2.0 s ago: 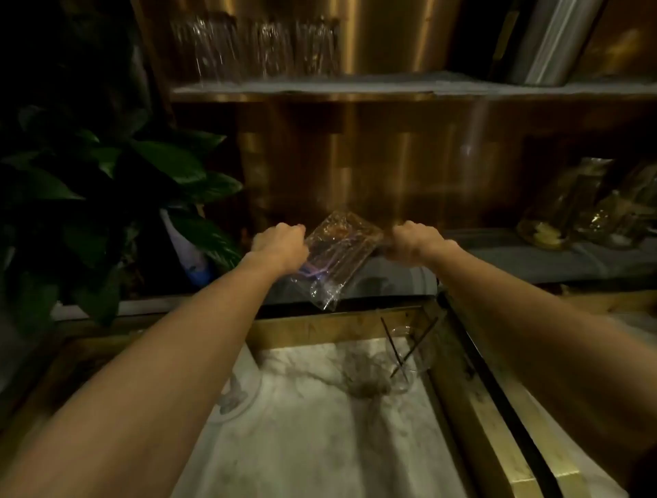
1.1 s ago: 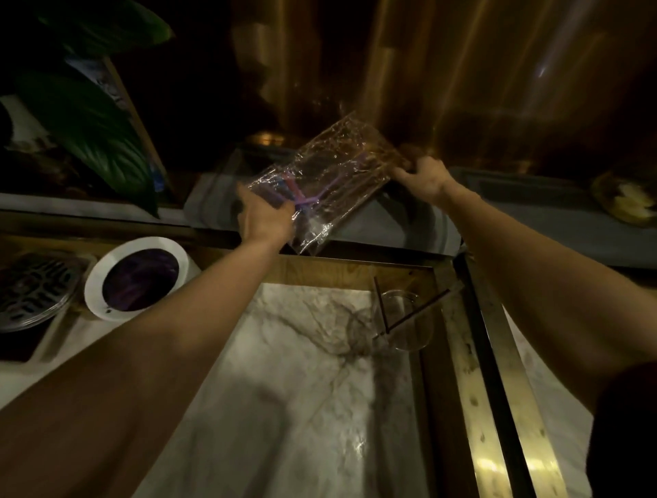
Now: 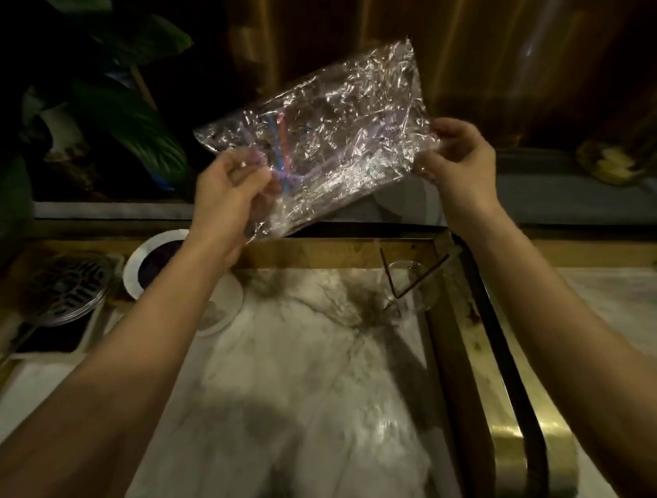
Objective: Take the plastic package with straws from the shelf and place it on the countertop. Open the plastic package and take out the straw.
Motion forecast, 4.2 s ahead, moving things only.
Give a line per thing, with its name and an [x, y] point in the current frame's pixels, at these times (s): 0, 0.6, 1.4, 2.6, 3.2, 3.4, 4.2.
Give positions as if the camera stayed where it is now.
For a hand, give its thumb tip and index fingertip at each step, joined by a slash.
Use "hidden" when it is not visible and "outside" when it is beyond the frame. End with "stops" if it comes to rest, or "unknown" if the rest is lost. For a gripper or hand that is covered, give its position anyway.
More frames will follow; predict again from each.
clear plastic bag: [328, 139] [299, 379] [307, 426] [309, 470] [310, 470] [309, 472] [309, 485]
bunch of red, blue, purple and dark straws: [313, 169] [279, 400] [296, 434] outside outside outside outside
left hand: [265, 171]/[261, 155] [222, 377]/[223, 362] [238, 390]/[234, 359] [333, 366]/[348, 321] [413, 448]/[427, 391] [417, 443]/[422, 399] [442, 376]/[439, 373]
right hand: [415, 156]/[431, 125] [387, 440]/[406, 423] [386, 461]/[386, 438] [418, 438]/[402, 432] [418, 438]/[403, 423] [422, 444]/[405, 423] [426, 439]/[411, 429]

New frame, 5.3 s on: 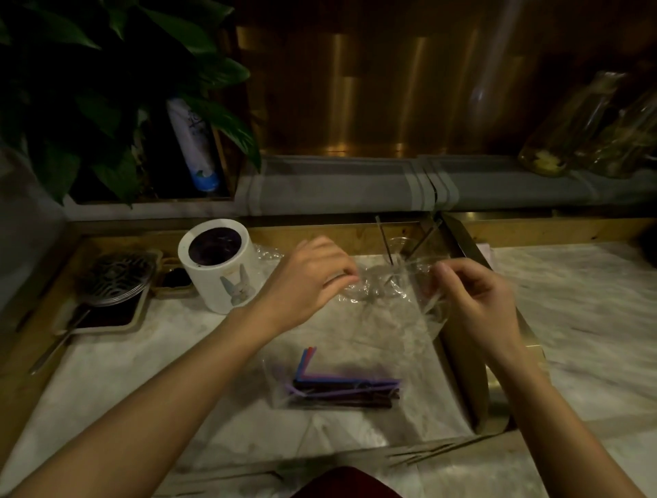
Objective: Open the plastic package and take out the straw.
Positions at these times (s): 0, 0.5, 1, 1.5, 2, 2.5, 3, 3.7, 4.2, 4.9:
clear plastic bag: [344, 334] [353, 320] [346, 318] [348, 316] [335, 317] [339, 327] [348, 324] [351, 308] [351, 298] [345, 295]
bunch of red, blue, purple and dark straws: [334, 385] [332, 368] [330, 367] [324, 358] [312, 375] [330, 383] [331, 389] [317, 359] [329, 360] [329, 360]
left hand: [357, 278]/[353, 276] [365, 248]/[361, 252] [319, 261]/[309, 251] [315, 244]/[312, 243] [300, 234]/[299, 237] [279, 279]/[267, 260] [293, 263]/[290, 247] [293, 224]/[299, 219] [276, 217]/[293, 216] [279, 207]/[290, 210]
right hand: [441, 270]/[427, 269] [445, 266]/[430, 269] [441, 266]/[422, 270] [452, 264]/[434, 272] [447, 259]/[428, 265] [448, 260]/[431, 271] [450, 271]/[432, 276] [463, 271]/[446, 275] [463, 249]/[443, 255] [329, 228]/[328, 226]

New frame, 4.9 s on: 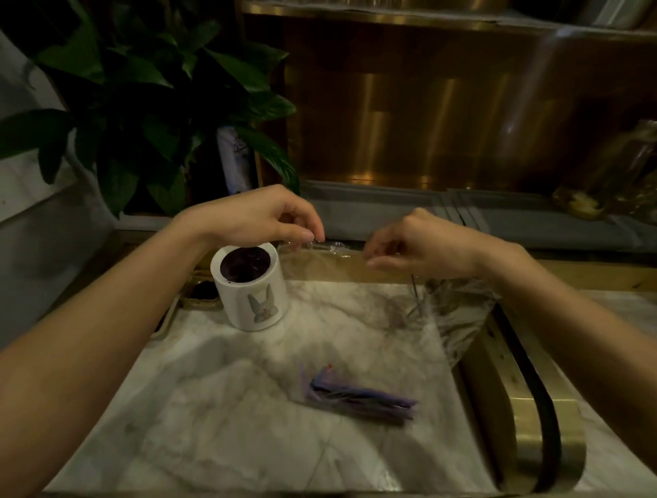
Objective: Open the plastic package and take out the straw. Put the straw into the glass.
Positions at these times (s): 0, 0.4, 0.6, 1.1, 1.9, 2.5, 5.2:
clear plastic bag: [375, 329] [372, 328] [379, 331] [364, 315] [341, 330] [344, 331] [349, 321]
bunch of red, blue, purple and dark straws: [354, 394] [354, 390] [358, 391] [336, 348] [314, 331] [314, 328] [334, 315]
left hand: [317, 236]/[327, 241] [360, 260]/[357, 239] [386, 304]/[372, 274] [339, 236]/[319, 252] [345, 269]/[358, 275] [329, 268]/[343, 268] [346, 303]/[353, 306]
right hand: [363, 261]/[361, 258] [368, 250]/[372, 257] [369, 251]/[376, 260] [430, 249]/[432, 260] [408, 321]/[411, 326] [419, 343]/[421, 344] [394, 295]/[394, 301]

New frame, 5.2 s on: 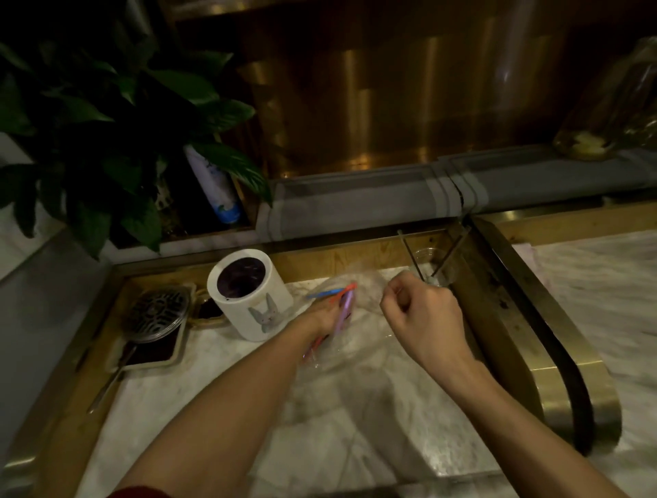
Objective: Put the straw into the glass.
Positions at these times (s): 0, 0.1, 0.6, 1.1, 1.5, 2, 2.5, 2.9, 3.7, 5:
clear plastic bag: [344, 323] [344, 325] [350, 348] [361, 340] [394, 348] [415, 349] [397, 338] [388, 328] [392, 316] [362, 339]
bunch of red, blue, purple and dark straws: [337, 313] [335, 313] [379, 245] [431, 127] [442, 197] [440, 254] [444, 262] [439, 261] stops
left hand: [346, 300]/[355, 301] [352, 293]/[352, 287] [411, 220]/[395, 254] [450, 66]/[452, 117] [461, 168]/[460, 188] [453, 235]/[453, 244] [449, 248]/[447, 251] [441, 246]/[437, 255] [410, 321]/[402, 311] [346, 334]/[337, 328]
right hand: [386, 289]/[388, 295] [393, 282]/[394, 287] [423, 295]/[422, 298] [453, 325]/[453, 332] [461, 341]/[459, 350] [469, 344]/[465, 353] [464, 337]/[461, 347] [459, 330]/[461, 341] [428, 302]/[432, 310] [429, 328]/[432, 335]

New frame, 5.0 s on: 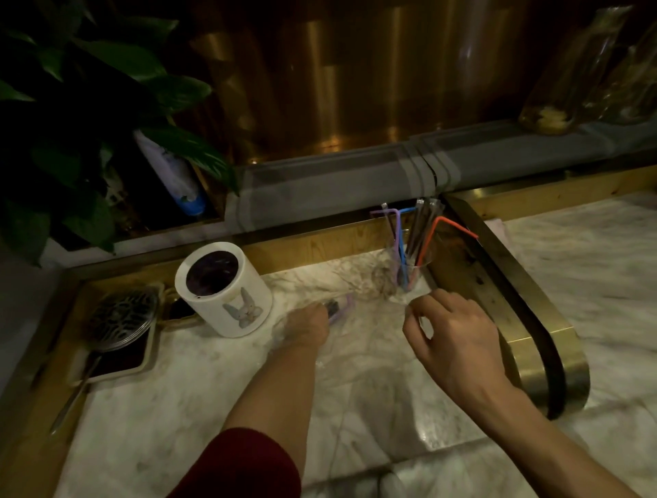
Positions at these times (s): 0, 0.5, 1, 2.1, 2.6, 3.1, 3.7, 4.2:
clear plastic bag: [344, 329] [341, 328] [339, 321] [334, 341] [352, 337] [389, 331] [373, 317] [328, 319]
bunch of wrapped dark straws: [331, 308] [330, 306] [329, 305] [383, 223] [449, 119] [424, 210] [425, 221] [425, 221]
bunch of wrapped dark straws with one purple straw: hidden hidden hidden [308, 337] [324, 332] [333, 321] [344, 307] [315, 328]
right hand: [411, 311]/[415, 318] [406, 294]/[407, 302] [392, 287]/[396, 296] [425, 299]/[433, 310] [446, 317]/[452, 331] [452, 322]/[455, 335] [443, 301]/[449, 316] [398, 260]/[405, 269]

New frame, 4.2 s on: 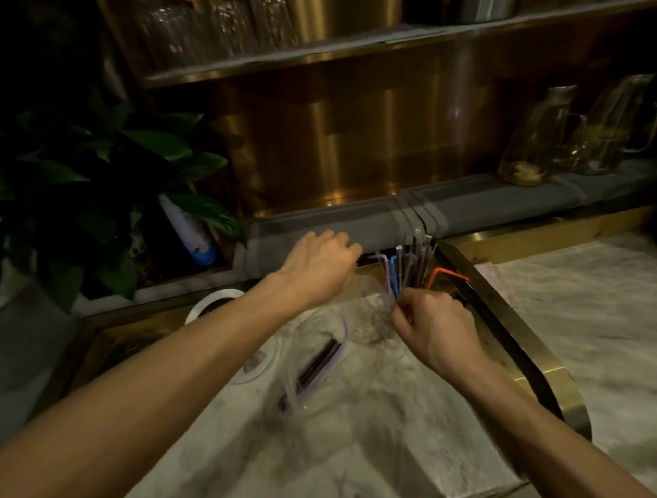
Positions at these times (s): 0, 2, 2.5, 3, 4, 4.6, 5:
clear plastic bag: [328, 359] [341, 341] [346, 349] [334, 351] [313, 342] [319, 374] [332, 371]
bunch of wrapped dark straws with one purple straw: [316, 368] hidden hidden [335, 332] [301, 347] [351, 253] [381, 172]
right hand: [390, 303]/[398, 312] [398, 314]/[404, 330] [392, 314]/[396, 328] [375, 320]/[382, 330] [356, 280]/[361, 287] [389, 308]/[399, 320] [417, 347]/[425, 350]

